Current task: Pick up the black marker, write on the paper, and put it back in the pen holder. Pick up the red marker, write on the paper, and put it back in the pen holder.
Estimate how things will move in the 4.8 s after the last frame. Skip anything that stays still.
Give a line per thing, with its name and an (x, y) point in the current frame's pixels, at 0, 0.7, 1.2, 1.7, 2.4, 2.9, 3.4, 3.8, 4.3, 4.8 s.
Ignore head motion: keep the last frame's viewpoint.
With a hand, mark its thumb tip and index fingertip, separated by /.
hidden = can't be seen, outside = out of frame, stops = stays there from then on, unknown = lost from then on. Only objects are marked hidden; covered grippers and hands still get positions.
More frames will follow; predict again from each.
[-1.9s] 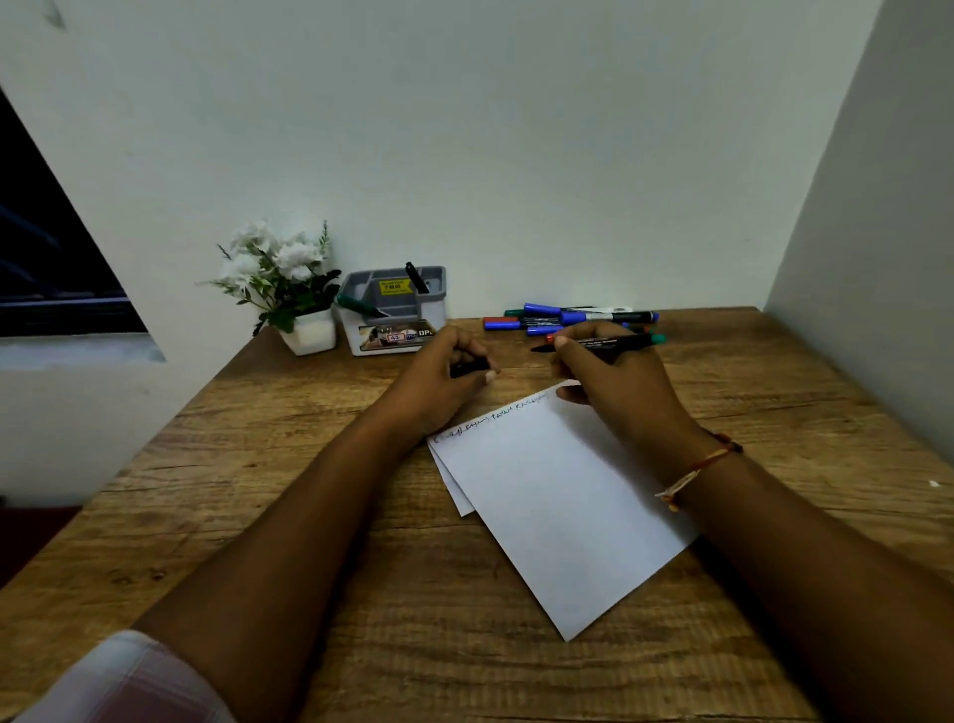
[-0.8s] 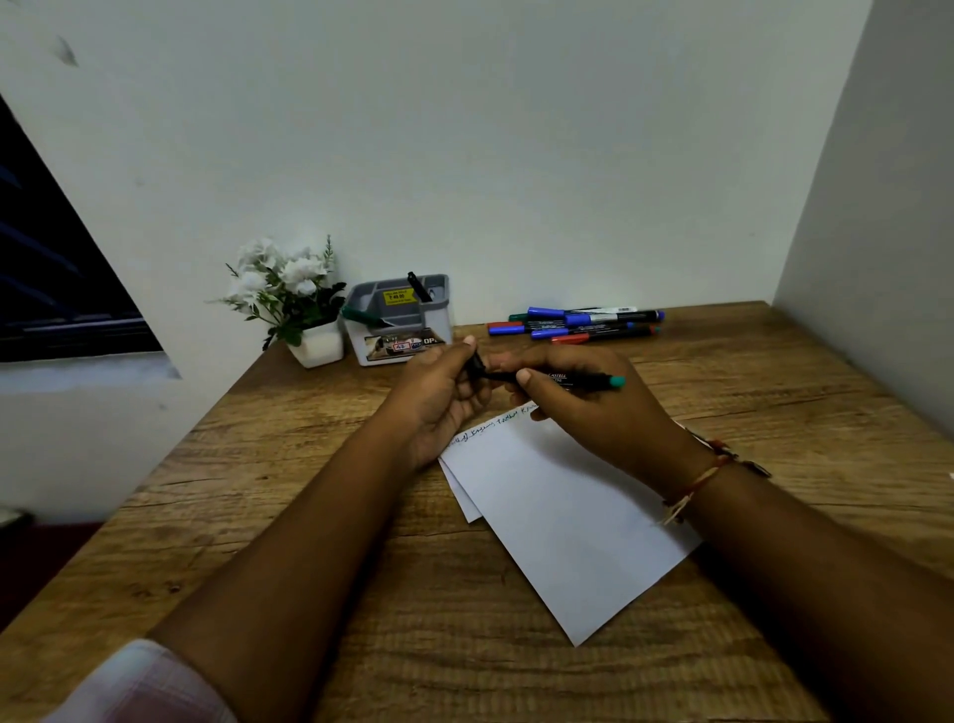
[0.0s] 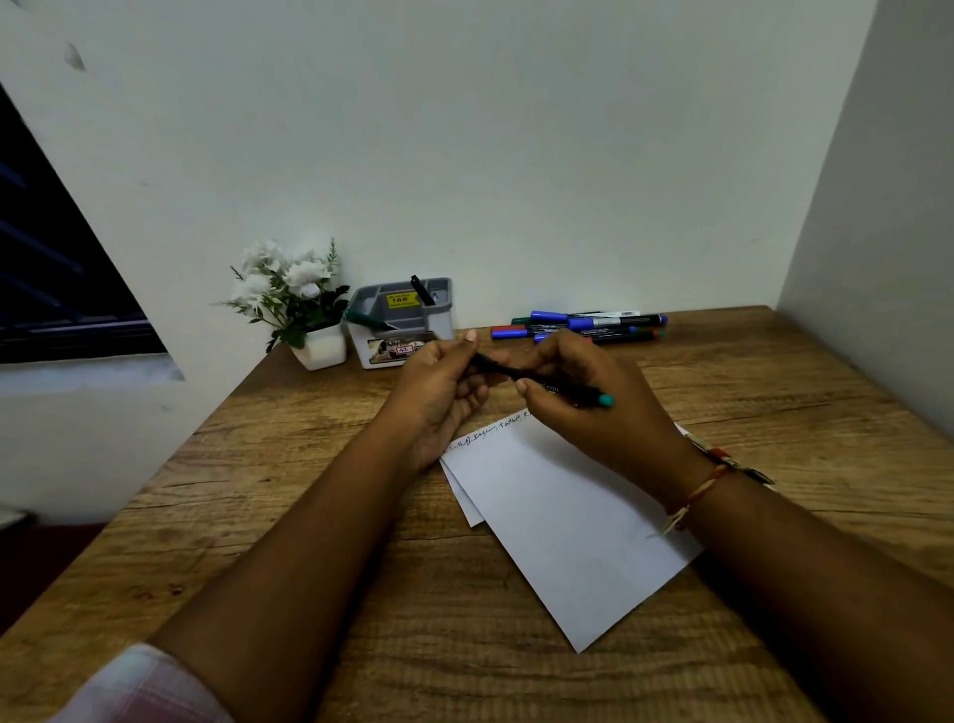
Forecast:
black marker with green end: (546, 382) (547, 375) (532, 356) (315, 279) (343, 297) hidden hidden hidden hidden hidden
red marker: (614, 337) (614, 337) (614, 337) (614, 337) (614, 337) (614, 337) (590, 343) (594, 365) (592, 358) (536, 354)
black marker cap: (486, 364) (500, 359) (489, 344) (275, 274) hidden hidden hidden hidden hidden hidden
red marker cap: (571, 343) (571, 343) (571, 343) (571, 343) (571, 343) (571, 343) (571, 345) (582, 370) (575, 360) (506, 343)
left hand: (474, 333)/(477, 343) (487, 330)/(487, 341) (477, 326)/(466, 327) (281, 264)/(254, 271) (340, 302)/(342, 288) (474, 391)/(478, 389) (481, 389)/(481, 389) (486, 386)/(484, 388) (486, 385)/(485, 386) (498, 352)/(503, 342)
right hand: (525, 386)/(526, 371) (528, 378)/(522, 355) (520, 373)/(524, 337) (523, 381)/(525, 359) (519, 386)/(522, 370) (552, 374)/(563, 350) (590, 358)/(593, 337) (589, 352)/(598, 364) (595, 352)/(594, 352) (524, 351)/(521, 350)

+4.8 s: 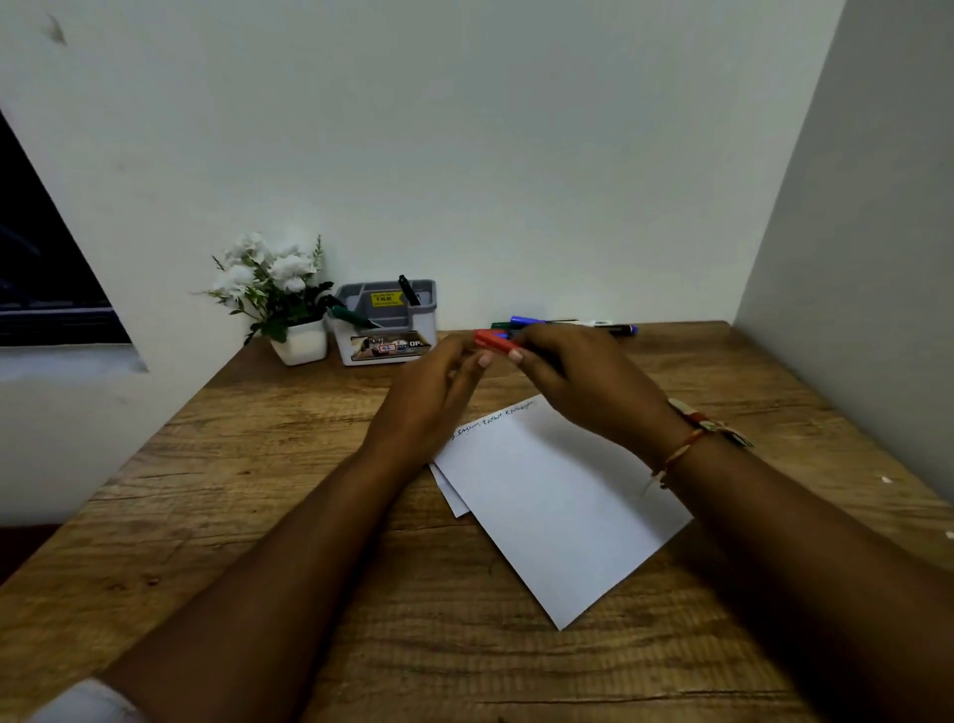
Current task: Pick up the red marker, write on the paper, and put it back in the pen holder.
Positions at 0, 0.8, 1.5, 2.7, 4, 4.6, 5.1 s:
red marker: (525, 352) (571, 354) (573, 361) (576, 372) stops
red marker cap: (493, 341) (455, 335) (482, 397) (478, 420) stops
left hand: (487, 350)/(490, 341) (442, 329)/(461, 331) (507, 390)/(499, 405) (511, 422)/(513, 400) stops
right hand: (511, 350)/(507, 349) (568, 354)/(546, 345) (542, 357)/(534, 376) (539, 395)/(544, 404) (545, 393)/(549, 407) stops

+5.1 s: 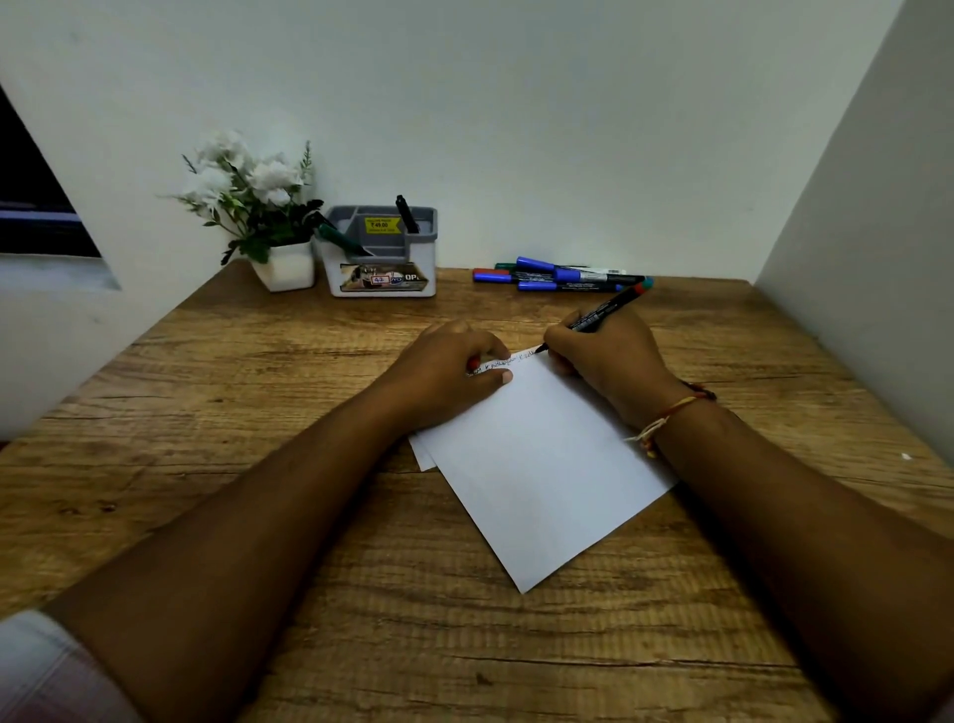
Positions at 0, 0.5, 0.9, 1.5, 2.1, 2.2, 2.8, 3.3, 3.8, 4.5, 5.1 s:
red marker: (596, 316) (599, 314) (601, 315) (603, 314) (600, 314) (607, 310) (618, 305) (616, 286) (578, 305) (533, 333) (530, 330)
red marker cap: (474, 364) (472, 364) (473, 363) (471, 362) (472, 363) (472, 362) (466, 354) (466, 313) (443, 299) (461, 308) (482, 306)
left hand: (510, 369)/(512, 347) (510, 370)/(512, 350) (510, 370)/(512, 350) (510, 369)/(512, 349) (509, 368)/(512, 348) (509, 369)/(511, 347) (503, 351)/(494, 336) (502, 324)/(485, 309) (432, 258)/(449, 273) (453, 262)/(467, 288) (467, 284)/(480, 290)
right hand: (555, 335)/(557, 352) (557, 333)/(559, 351) (560, 330)/(563, 347) (563, 326)/(564, 343) (558, 328)/(558, 343) (565, 321)/(567, 337) (566, 306)/(568, 304) (573, 270)/(564, 281) (538, 295)/(522, 296) (510, 330)/(510, 308) (506, 326)/(508, 307)

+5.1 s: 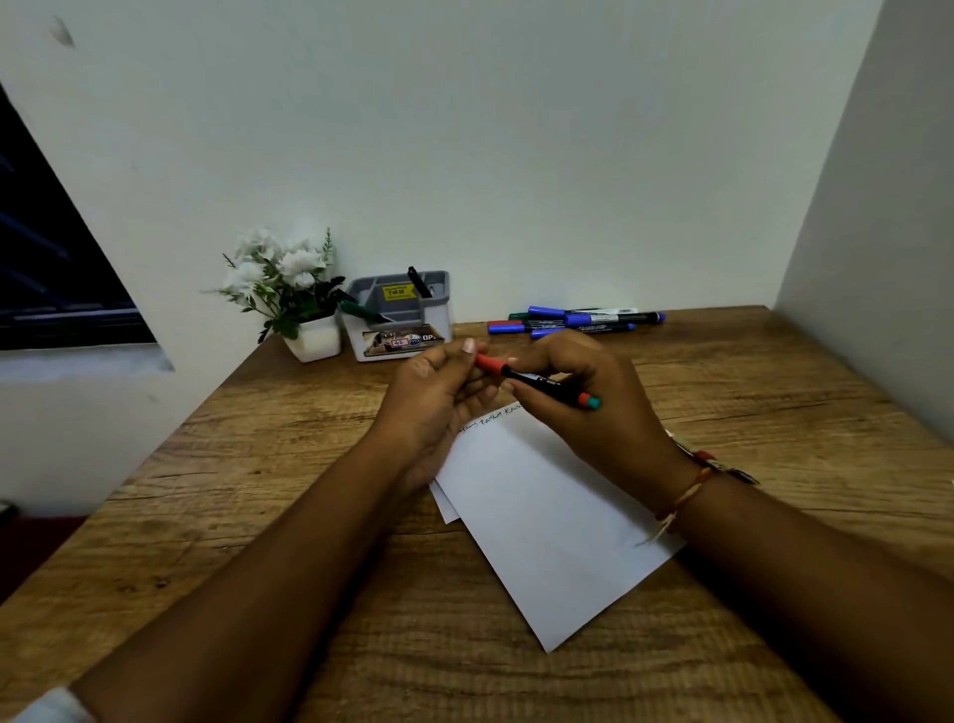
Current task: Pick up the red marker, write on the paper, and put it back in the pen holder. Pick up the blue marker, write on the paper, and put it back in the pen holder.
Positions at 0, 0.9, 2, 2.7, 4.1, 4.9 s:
red marker: (540, 383) (364, 277) (385, 315) stops
slim blue marker with green end: (583, 328) (583, 328) (583, 328) (580, 333) (594, 333) (522, 392)
red marker cap: (490, 365) (338, 258) (377, 311) stops
blue marker cap: (548, 333) (548, 333) (548, 333) (551, 336) hidden (482, 386)
left hand: (475, 345)/(489, 348) (334, 249)/(322, 241) (476, 388)/(475, 369) (481, 382)/(478, 368) (490, 375)/(479, 349) (518, 386)/(513, 391)
right hand: (514, 383)/(514, 365) (532, 385)/(534, 362) (583, 354)/(588, 340) (603, 327)/(598, 318) (587, 329)/(590, 322) (517, 394)/(515, 410)

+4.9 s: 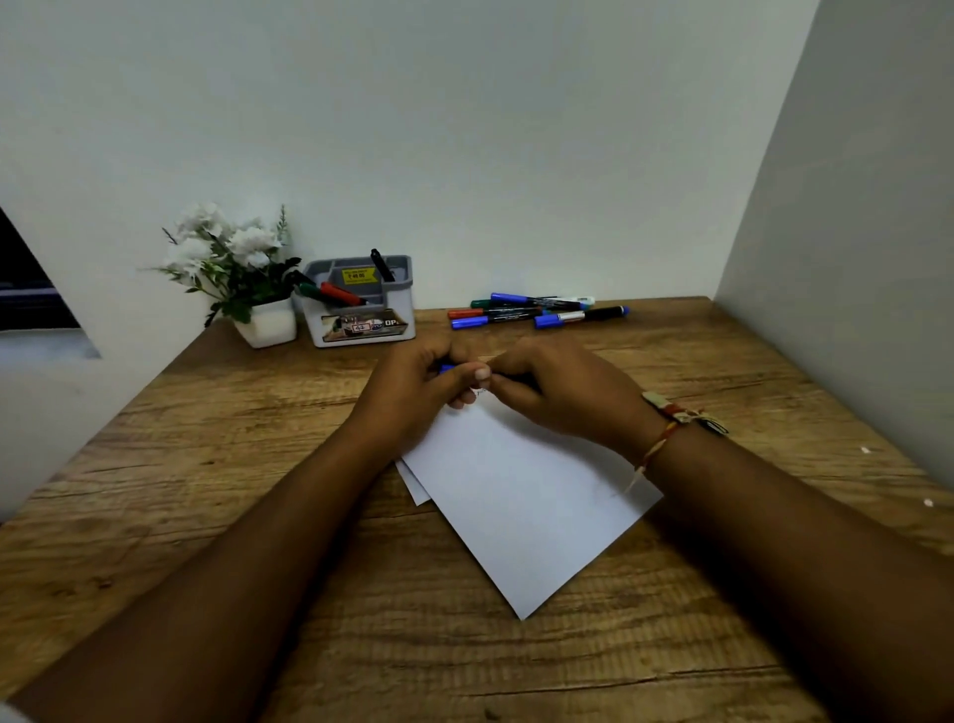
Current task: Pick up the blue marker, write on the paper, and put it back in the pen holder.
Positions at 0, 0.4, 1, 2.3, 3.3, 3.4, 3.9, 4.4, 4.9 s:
slim blue marker with green end: (492, 373) (559, 339) (579, 332) (591, 338) (596, 338) stops
blue marker cap: (450, 368) (444, 362) (464, 401) stops
left hand: (488, 366)/(483, 371) (465, 360)/(464, 346) (476, 407)/(490, 393) stops
right hand: (487, 375)/(484, 391) (564, 337)/(541, 327) (540, 345)/(540, 368) (554, 358)/(547, 376) (563, 356)/(557, 381) (562, 357)/(560, 383) (565, 356)/(564, 381) (567, 353)/(562, 381) (568, 351)/(571, 368)

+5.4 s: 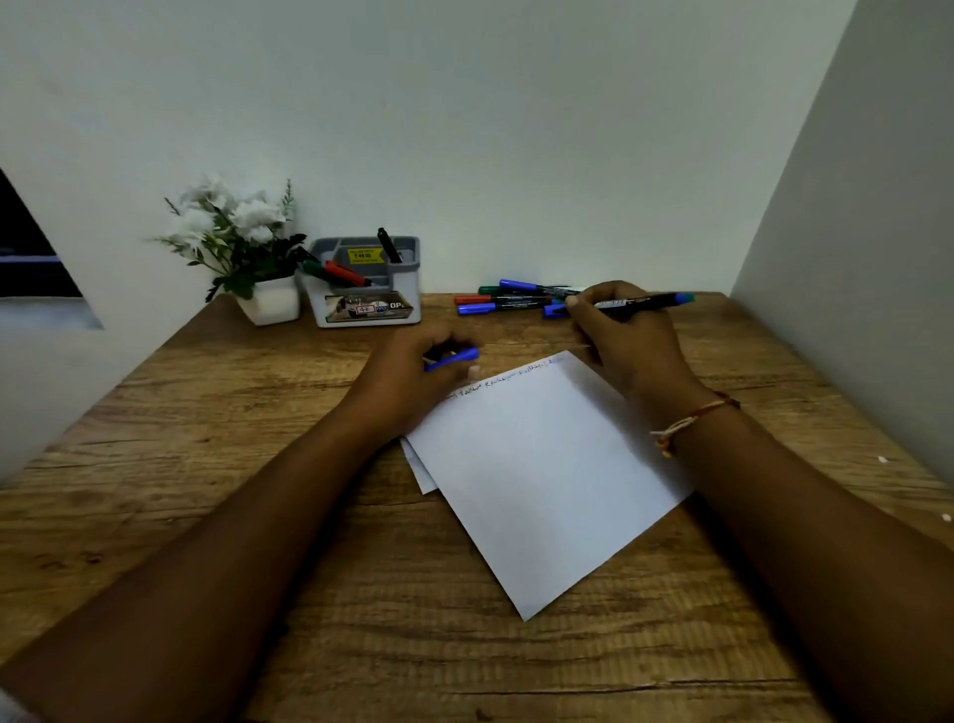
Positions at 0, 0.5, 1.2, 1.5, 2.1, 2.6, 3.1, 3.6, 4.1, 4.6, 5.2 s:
slim blue marker with green end: (629, 306) (563, 324) (570, 321) (550, 333) (539, 340) (379, 253) (341, 226) (368, 258) (366, 267) stops
blue marker cap: (453, 358) (433, 334) (466, 332) (461, 347) (480, 356) (326, 265) (313, 207) (359, 248) (356, 255) stops
left hand: (477, 368)/(483, 341) (438, 300)/(448, 291) (484, 348)/(467, 293) (489, 365)/(478, 303) (487, 373)/(474, 329) (337, 263)/(328, 244) (317, 210)/(297, 190) (357, 254)/(359, 245) (428, 362)/(429, 353) (435, 354)/(432, 344) (444, 345)/(445, 343)
right hand: (573, 298)/(579, 308) (519, 314)/(508, 321) (539, 300)/(513, 315) (526, 315)/(520, 327) (497, 343)/(492, 353) (524, 318)/(520, 347) (511, 334)/(513, 354) (507, 342)/(508, 354) (577, 315)/(577, 315) (581, 318)/(583, 298) (559, 300)/(568, 300)

